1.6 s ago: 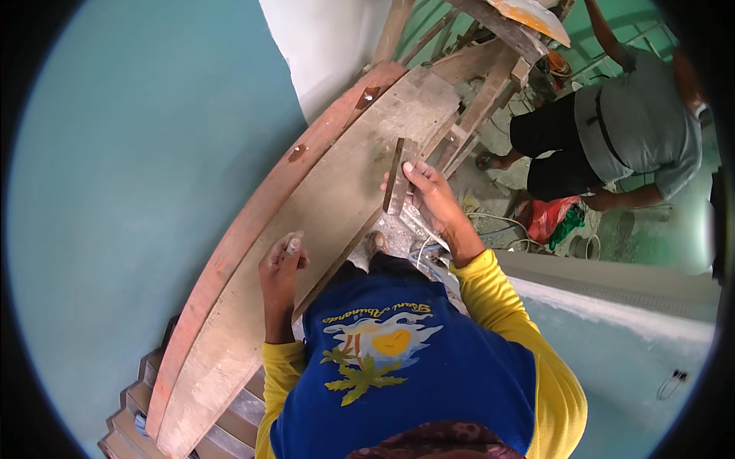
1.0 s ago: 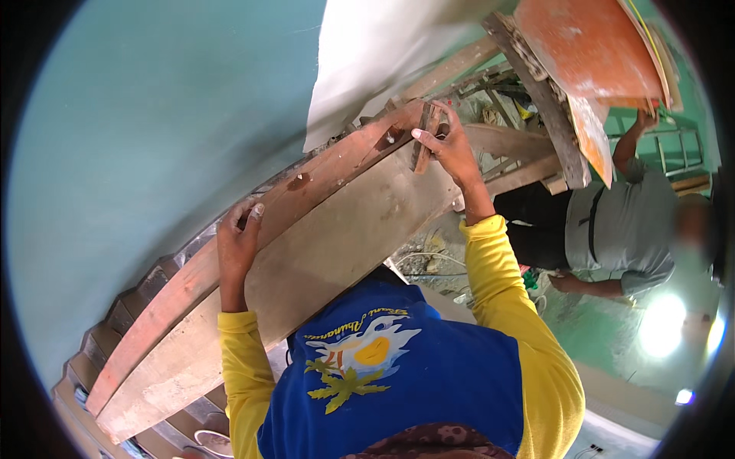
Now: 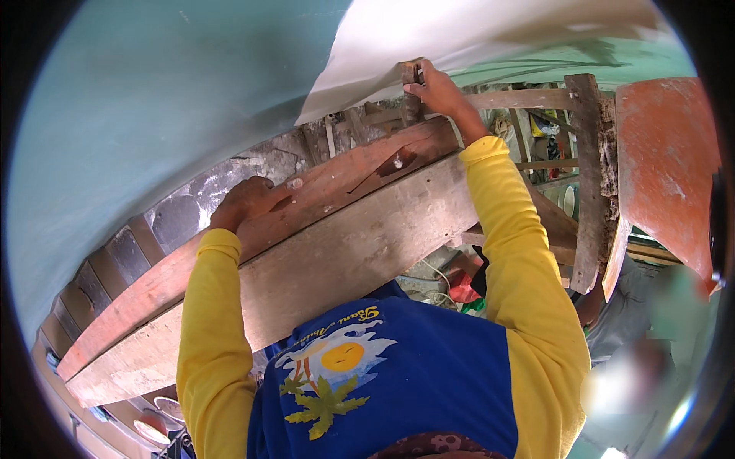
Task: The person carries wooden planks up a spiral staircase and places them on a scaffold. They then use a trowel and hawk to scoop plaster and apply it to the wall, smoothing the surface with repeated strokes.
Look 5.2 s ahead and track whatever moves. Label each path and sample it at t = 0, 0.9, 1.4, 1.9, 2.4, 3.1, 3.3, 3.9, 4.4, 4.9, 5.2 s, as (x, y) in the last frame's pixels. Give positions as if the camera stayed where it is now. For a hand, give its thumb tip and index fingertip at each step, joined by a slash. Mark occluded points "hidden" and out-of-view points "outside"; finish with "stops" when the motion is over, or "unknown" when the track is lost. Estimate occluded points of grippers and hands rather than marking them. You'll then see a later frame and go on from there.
short dark wooden block: (411, 92) (415, 92) (416, 91) (415, 91) (416, 89) (416, 88) (414, 88) (410, 99) (416, 104) (420, 107) (422, 109)
right hand: (406, 85)/(417, 66) (412, 84)/(422, 71) (413, 84)/(423, 75) (412, 83)/(425, 72) (410, 84)/(426, 72) (406, 88)/(424, 73) (406, 86)/(424, 74) (407, 103)/(418, 84) (418, 112)/(418, 93) (423, 106)/(423, 99) (424, 105)/(424, 98)

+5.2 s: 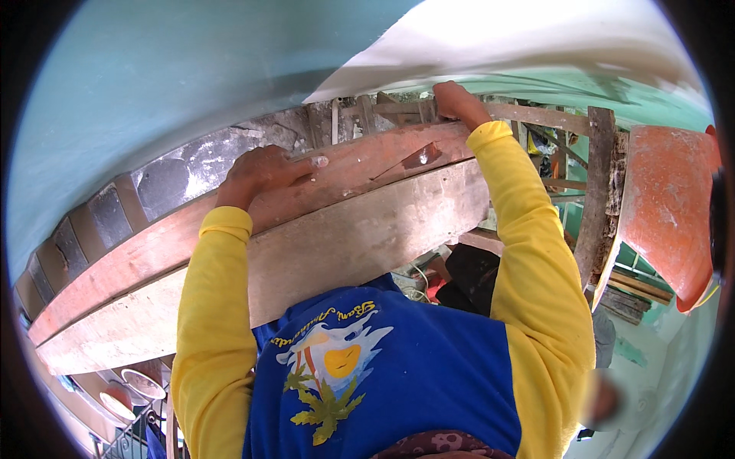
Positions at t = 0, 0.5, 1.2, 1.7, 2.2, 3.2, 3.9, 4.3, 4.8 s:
long reddish wooden plank: (180, 235) (180, 235) (180, 235) (180, 235) (180, 235) (162, 241) (166, 234) stops
left hand: (318, 164)/(281, 179) (316, 164)/(283, 179) (316, 165)/(280, 179) (320, 165)/(281, 183) (316, 158)/(276, 171) (315, 156)/(278, 177) (329, 171)/(296, 170) (330, 165)/(296, 165) (325, 164)/(289, 176)
right hand: (441, 104)/(441, 97) (459, 91)/(457, 81) (431, 112)/(436, 99) (436, 111)/(441, 102) (393, 161)/(401, 138) (430, 104)/(432, 97) (446, 106)/(445, 97) (448, 100)/(448, 97) (443, 96)/(446, 92)

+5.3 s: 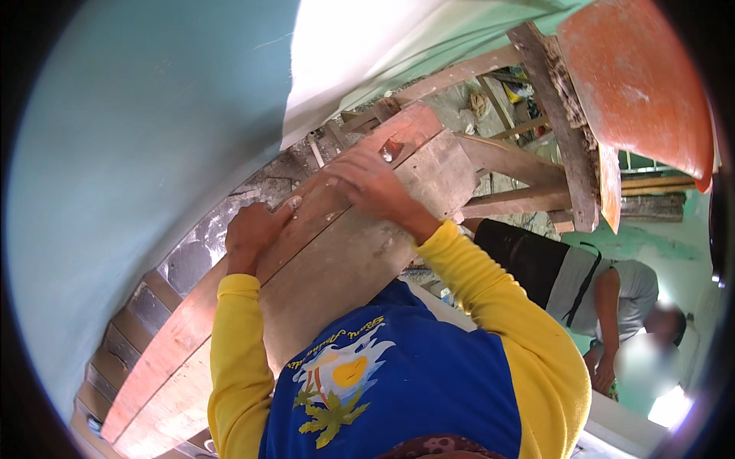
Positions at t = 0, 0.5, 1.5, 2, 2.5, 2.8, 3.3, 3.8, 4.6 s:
long reddish wooden plank: (204, 301) (198, 318) (205, 314) (205, 314) (200, 312) (200, 307) (194, 296) stops
left hand: (296, 203)/(269, 221) (296, 207)/(273, 216) (308, 199)/(286, 211) (311, 197)/(286, 210) (304, 194)/(279, 193) (301, 198)/(274, 187) (282, 211)/(263, 203) (298, 239)/(262, 216) (287, 237)/(264, 211)
right hand: (338, 178)/(334, 163) (321, 154)/(333, 150) (331, 144)/(344, 142) (338, 142)/(343, 138) (337, 139)/(341, 133) (335, 137)/(338, 129) (337, 140)/(327, 129) (343, 292)/(347, 281) (390, 269)/(386, 269)

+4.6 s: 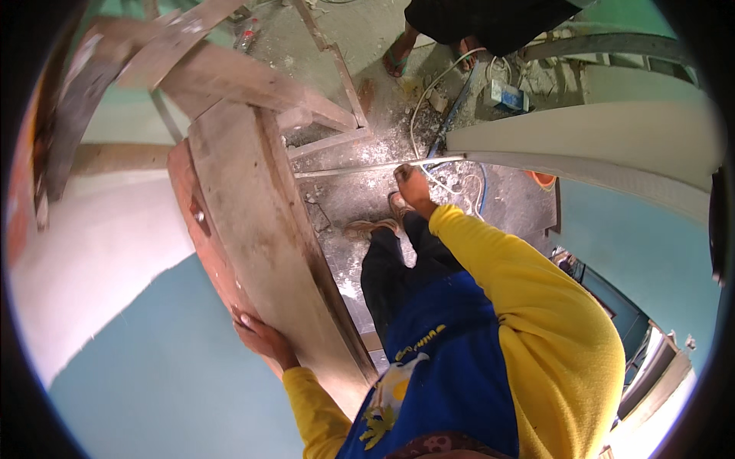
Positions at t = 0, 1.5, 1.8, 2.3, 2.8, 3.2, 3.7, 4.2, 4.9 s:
thin reddish wood slat: hidden (396, 121) (420, 138) (398, 384) (397, 415) (398, 445) outside outside outside
left hand: (244, 315)/(233, 310) (243, 325)/(234, 326) (278, 336)/(253, 337) (403, 393)/(385, 389) (412, 414)/(413, 411) (408, 443)/(413, 437) outside/(432, 457) outside outside
right hand: (394, 172)/(395, 172) (390, 128)/(402, 122) (423, 162)/(423, 152) (401, 362)/(381, 367) (385, 404)/(373, 405) (390, 442)/(380, 443) outside outside outside

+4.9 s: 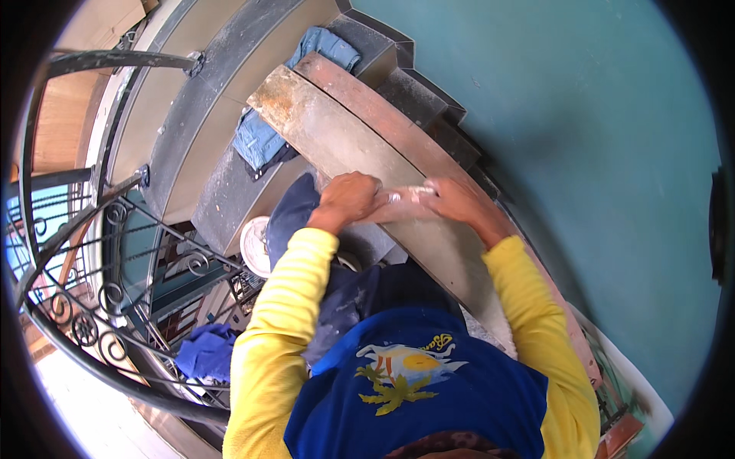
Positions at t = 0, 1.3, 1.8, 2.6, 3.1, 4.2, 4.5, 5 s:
long reddish wooden plank: (523, 247) (423, 179) (458, 191) (437, 171) (430, 157) (410, 145) (409, 138) (359, 101)
thin reddish wood slat: (402, 203) (344, 148) (344, 148) (344, 148) (344, 148) (345, 150) (347, 153) (343, 145)
left hand: (394, 198)/(372, 196) (346, 110)/(322, 83) (318, 104)/(299, 83) (335, 114)/(317, 87) (345, 112)/(322, 83) (329, 162)/(333, 139) (325, 159)/(330, 144) (328, 153)/(330, 142)
right hand: (420, 197)/(431, 191) (393, 145)/(415, 138) (373, 137)/(392, 133) (385, 137)/(405, 138) (391, 134)/(406, 136) (405, 135)/(420, 136) (413, 129)/(428, 131) (397, 123)/(410, 106)

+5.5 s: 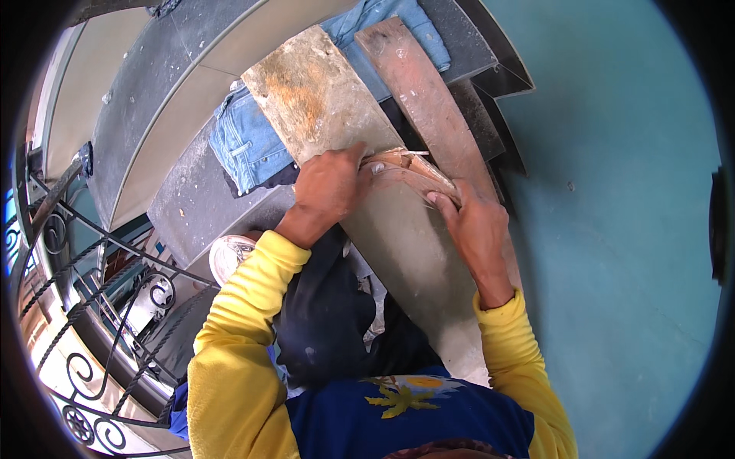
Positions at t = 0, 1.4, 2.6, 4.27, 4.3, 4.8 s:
long reddish wooden plank: (505, 247) (505, 247) (477, 179) (451, 177) (452, 178) (471, 216)
thin reddish wood slat: (402, 172) (459, 111) (349, 48) (349, 60) stops
left hand: (371, 171)/(361, 154) (217, 168)/(206, 157) (326, 38)/(319, 29) (326, 40)/(325, 34) (320, 40)/(319, 34) (300, 146)/(271, 134)
right hand: (437, 198)/(456, 185) (472, 133)/(476, 115) (464, 184)/(497, 128) (444, 195)/(471, 139) (443, 194)/(471, 138) (455, 159)/(460, 155)

